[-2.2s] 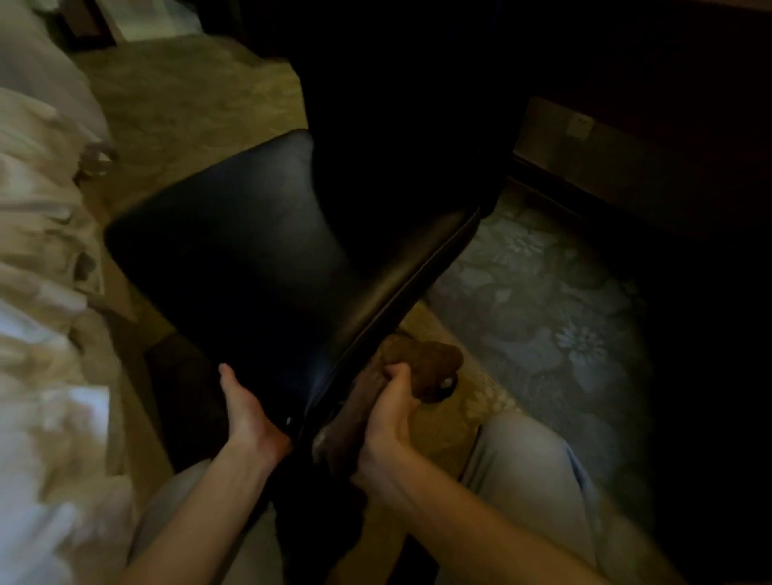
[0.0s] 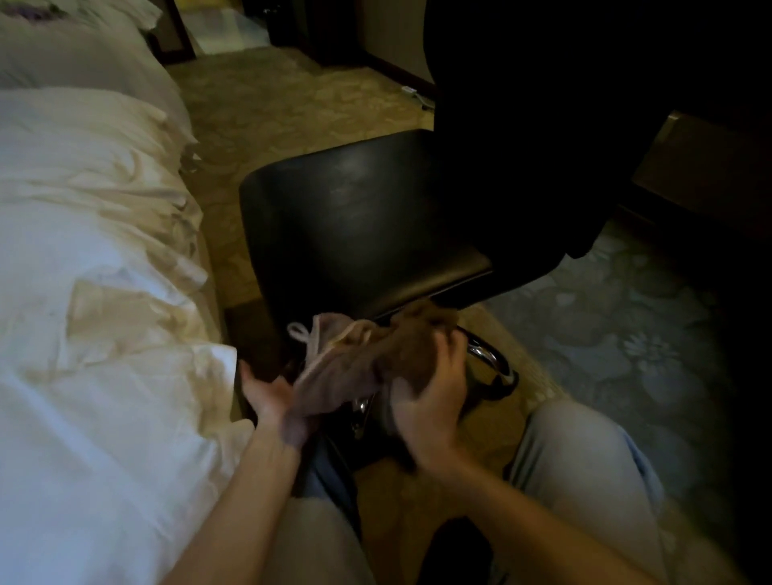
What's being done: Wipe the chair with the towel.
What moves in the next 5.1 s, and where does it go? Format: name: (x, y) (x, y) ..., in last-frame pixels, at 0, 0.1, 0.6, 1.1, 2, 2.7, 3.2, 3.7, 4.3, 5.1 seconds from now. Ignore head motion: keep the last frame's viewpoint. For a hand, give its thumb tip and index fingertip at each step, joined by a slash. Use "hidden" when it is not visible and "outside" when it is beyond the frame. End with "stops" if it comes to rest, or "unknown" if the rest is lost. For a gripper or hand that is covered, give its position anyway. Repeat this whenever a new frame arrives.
brown towel: (368, 359) (402, 329) (510, 285) (472, 282) (508, 292) (478, 237) (476, 284) (401, 344) outside outside
black leather swivel chair: (440, 223) (441, 222) (462, 219) (451, 213) (487, 200) (470, 161) (510, 145) (502, 164) (429, 148) (441, 179)
left hand: (256, 353)/(311, 344) (267, 352)/(316, 346) (289, 298)/(312, 309) (335, 287)/(351, 310) (315, 286)/(328, 312) (391, 295)/(379, 280) (332, 304)/(322, 276) (390, 61)/(379, 70) outside outside
right hand: (396, 370)/(419, 325) (401, 338)/(425, 293) (505, 326)/(501, 291) (474, 323)/(460, 310) (526, 320)/(521, 311) (480, 243)/(475, 222) (498, 277)/(492, 267) (424, 344)/(416, 327) outside outside

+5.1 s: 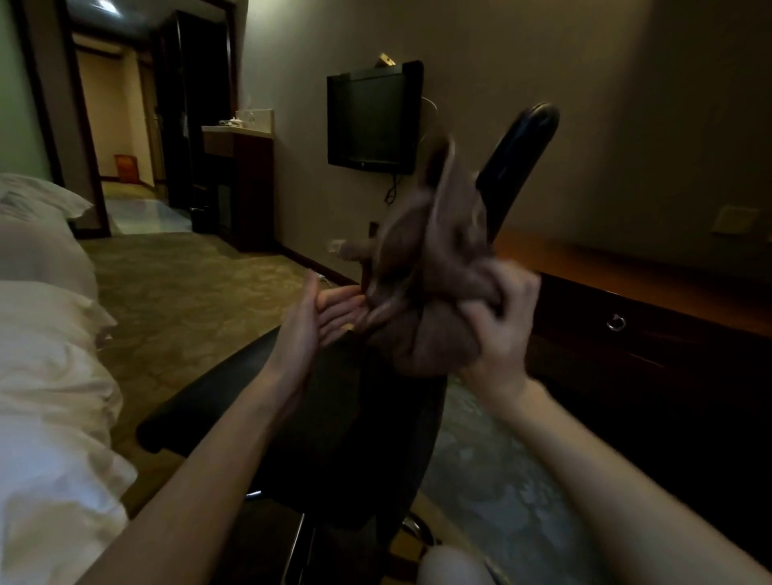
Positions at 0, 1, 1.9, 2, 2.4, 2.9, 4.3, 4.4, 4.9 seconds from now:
brown towel: (425, 271) (460, 346) (449, 267) (431, 284) (443, 380) (456, 375) (320, 386) (300, 350) (343, 262)
black leather swivel chair: (380, 398) (407, 394) (421, 369) (423, 370) (410, 328) (416, 326) (387, 309) (386, 318) (385, 386)
left hand: (314, 268)/(358, 285) (359, 327)/(396, 346) (356, 333)/(383, 350) (363, 336)/(387, 355) (360, 408)/(357, 413) (360, 433)/(351, 437) (245, 292)/(302, 299) (257, 315)/(292, 325) (286, 246)/(322, 254)
right hand: (446, 297)/(445, 292) (477, 327)/(479, 322) (470, 274)/(479, 254) (448, 307)/(457, 273) (462, 392)/(453, 353) (471, 350)/(474, 336) (331, 321)/(311, 298) (314, 266)/(295, 255) (370, 165)/(359, 125)

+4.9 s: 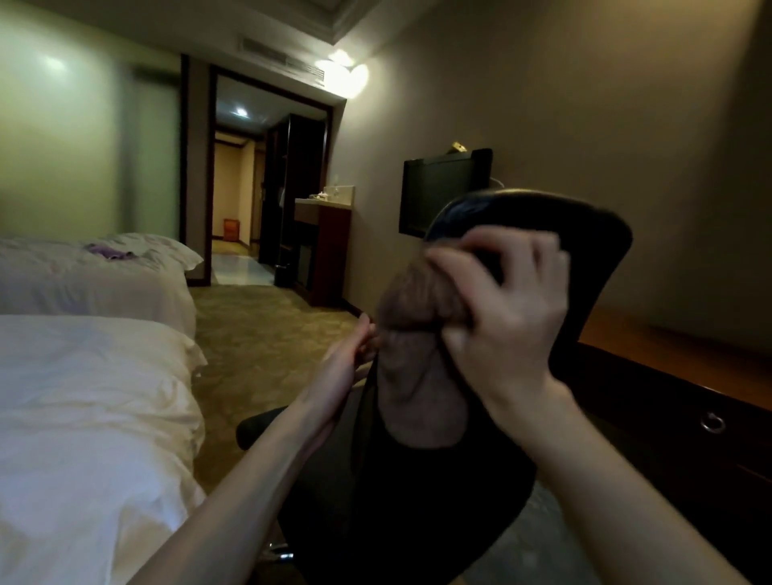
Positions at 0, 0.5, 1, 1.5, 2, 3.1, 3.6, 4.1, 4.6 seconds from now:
brown towel: (422, 344) (413, 382) (405, 419) (565, 238) (385, 357) (368, 360) (313, 531) (319, 486) (391, 453)
black leather swivel chair: (446, 458) (473, 441) (477, 427) (467, 418) (434, 390) (408, 375) (393, 400) (402, 411) (402, 406)
left hand: (370, 320)/(398, 328) (345, 265)/(421, 286) (335, 259)/(415, 277) (434, 290)/(435, 278) (324, 255)/(340, 266) (271, 374)/(314, 385) (197, 432)/(277, 445) (206, 449)/(278, 467) (244, 453)/(281, 478)
right hand: (449, 270)/(443, 241) (402, 292)/(403, 308) (411, 378)/(409, 379) (591, 247)/(634, 193) (350, 389)/(358, 353) (346, 391)/(332, 351) (304, 559)/(287, 538) (292, 533)/(279, 506) (335, 495)/(370, 431)

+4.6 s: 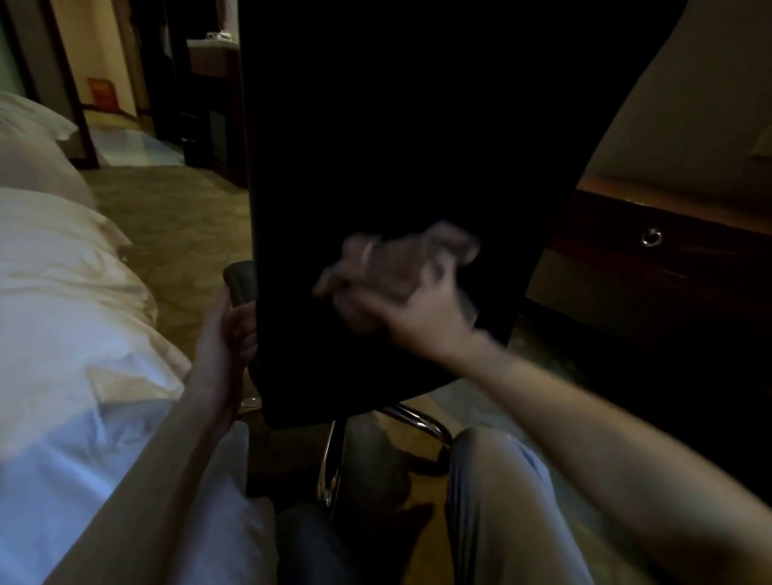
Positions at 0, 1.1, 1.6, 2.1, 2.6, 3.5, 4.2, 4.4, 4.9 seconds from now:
brown towel: (396, 268) (494, 19) (416, 231) (489, 103) (411, 287) (457, 223) (555, 73) (484, 201) (494, 232)
black leather swivel chair: (404, 217) (395, 169) (403, 158) (400, 167) (398, 175) (399, 168) (405, 169) (398, 179) (397, 179)
left hand: (227, 284)/(277, 306) (367, 253)/(322, 190) (360, 247)/(332, 185) (336, 219)/(306, 172) (341, 259)/(309, 180) (402, 246)/(323, 185) (427, 240)/(392, 169) (417, 242)/(388, 168) (408, 244)/(376, 170)
right hand: (342, 312)/(367, 252) (469, 73)/outside (401, 267)/(408, 221) (472, 145)/(477, 89) (411, 340)/(406, 290) (452, 246)/(459, 206) (551, 100)/(586, 29) (480, 225)/(495, 184) (501, 256)/(500, 215)

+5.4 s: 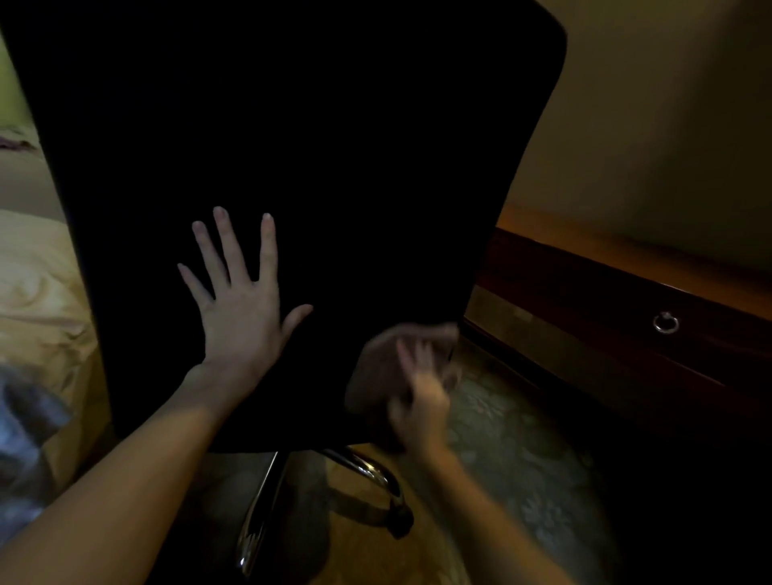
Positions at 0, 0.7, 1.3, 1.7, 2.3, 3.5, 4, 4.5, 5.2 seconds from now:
brown towel: (392, 368) (473, 162) (419, 391) (377, 396) (391, 375) (407, 318) outside outside (605, 2)
black leather swivel chair: (302, 229) (297, 233) (322, 252) (335, 269) (349, 299) (371, 278) (371, 278) (371, 278) (406, 242)
left hand: (309, 305)/(259, 219) (303, 302)/(248, 225) (189, 348)/(86, 307) (175, 368)/(209, 359) (268, 362)/(309, 387) (388, 260)/(392, 295) outside outside (566, 61)/(498, 85)
right hand: (397, 397)/(406, 338) (475, 199)/(497, 139) (429, 385)/(449, 365) (392, 386)/(407, 372) (405, 371)/(417, 346) (433, 321)/(436, 288) outside outside outside

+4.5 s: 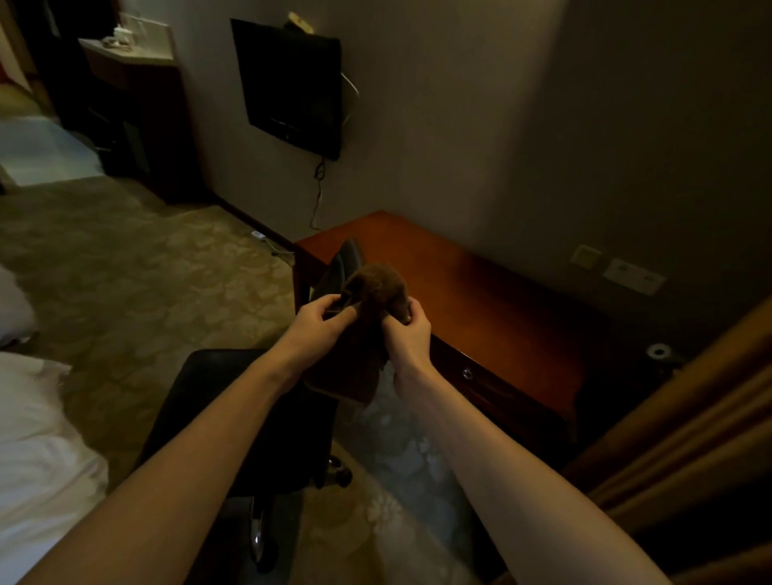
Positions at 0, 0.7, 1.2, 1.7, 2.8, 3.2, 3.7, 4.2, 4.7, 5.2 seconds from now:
brown towel: (364, 328) (398, 269) (360, 244) (345, 328) (353, 394) (290, 416) (249, 430) (395, 324) (388, 298) (370, 301)
black leather swivel chair: (302, 404) (314, 366) (315, 364) (289, 391) (294, 428) (275, 438) (307, 426) (340, 404) (352, 391) (347, 386)
left hand: (356, 305)/(359, 301) (379, 316)/(349, 302) (360, 342)/(342, 309) (304, 388)/(267, 344) (288, 450)/(256, 449) (157, 377)/(204, 383) (178, 409)/(215, 410) (276, 367)/(283, 367) (329, 313)/(333, 315) (287, 322)/(287, 327)
right hand: (374, 314)/(382, 299) (408, 254)/(406, 241) (364, 244)/(358, 230) (322, 314)/(328, 316) (317, 376)/(342, 371) (259, 385)/(273, 383) (214, 409)/(226, 411) (377, 305)/(386, 307) (367, 288)/(378, 283) (348, 293)/(360, 290)

